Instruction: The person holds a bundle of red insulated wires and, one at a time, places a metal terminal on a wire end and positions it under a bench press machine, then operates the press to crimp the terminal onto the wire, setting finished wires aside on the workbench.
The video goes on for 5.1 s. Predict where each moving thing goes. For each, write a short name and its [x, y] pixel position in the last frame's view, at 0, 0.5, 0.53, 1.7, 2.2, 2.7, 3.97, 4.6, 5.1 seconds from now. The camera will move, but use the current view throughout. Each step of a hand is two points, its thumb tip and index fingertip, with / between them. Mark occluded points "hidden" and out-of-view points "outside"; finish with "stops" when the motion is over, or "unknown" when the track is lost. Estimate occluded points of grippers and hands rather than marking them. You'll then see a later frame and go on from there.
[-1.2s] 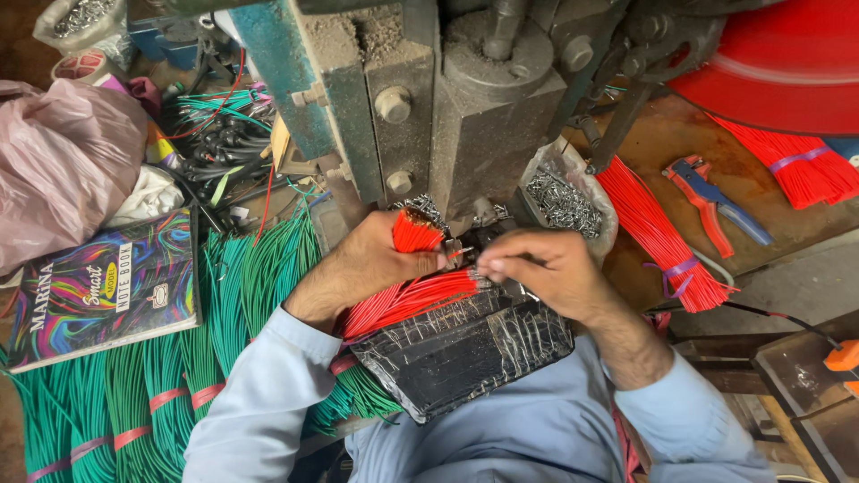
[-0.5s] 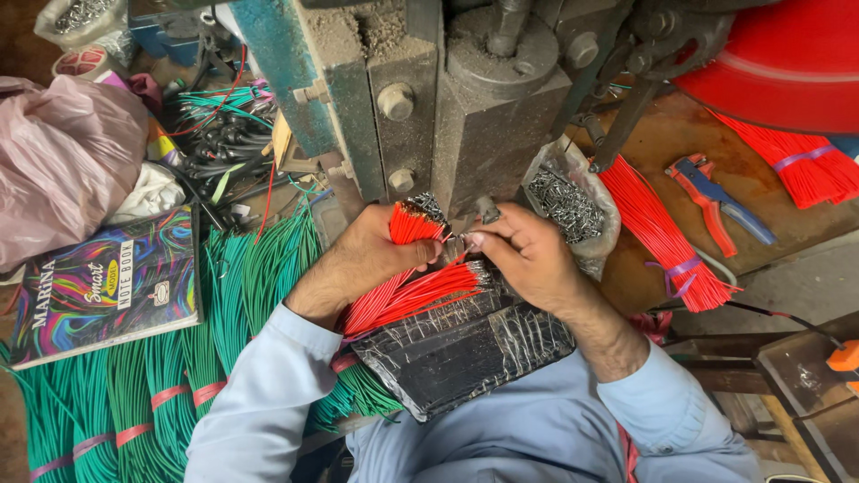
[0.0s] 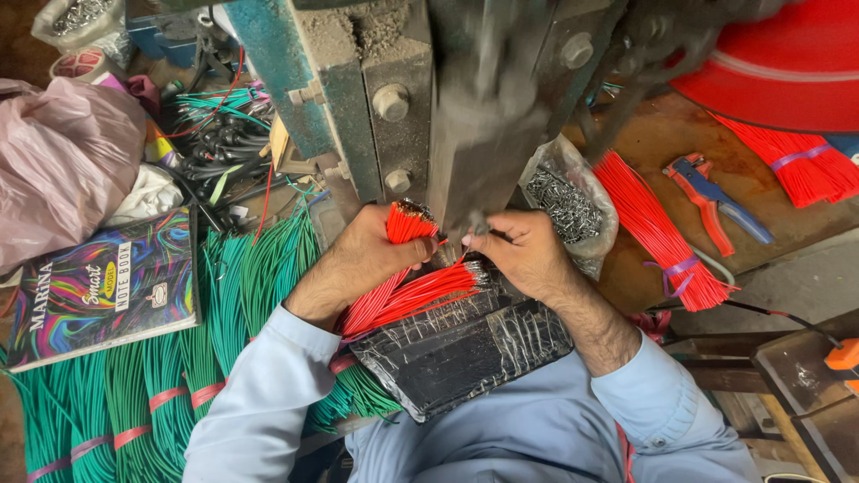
small metal terminal: hidden [533, 292] [532, 292] [458, 252] hidden hidden hidden hidden hidden
small metal terminal: hidden hidden hidden hidden [518, 293] [453, 237] hidden hidden hidden
pinch of metal terminals: hidden hidden hidden hidden hidden hidden [563, 188] [509, 283] [513, 282]
right hand: [469, 240]/[465, 234] [541, 288]/[535, 272] [540, 288]/[534, 273] [476, 257]/[467, 249] [525, 289]/[527, 282] [471, 237]/[467, 233] [573, 202]/[570, 193] [517, 284]/[513, 275] [513, 256]/[508, 246]

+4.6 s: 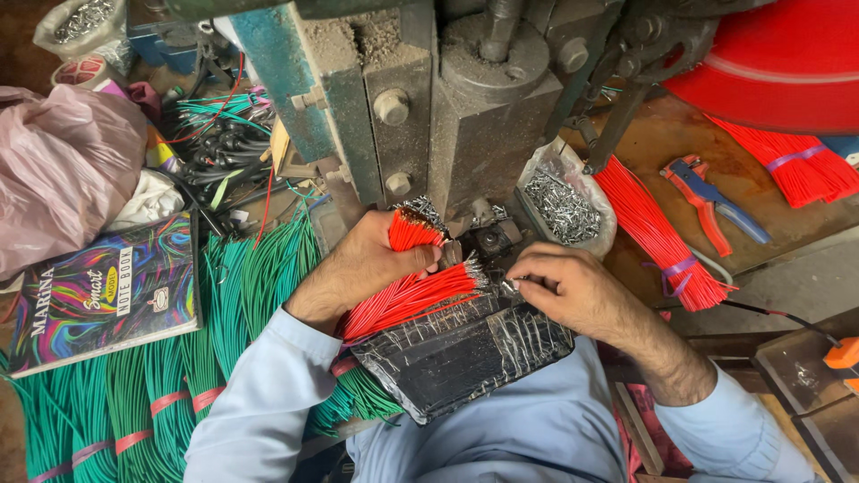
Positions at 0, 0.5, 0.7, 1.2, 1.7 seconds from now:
right hand: [518, 286]/[513, 277] [513, 258]/[508, 248] [519, 261]/[513, 251] [519, 264]/[514, 253] [525, 270]/[519, 265]

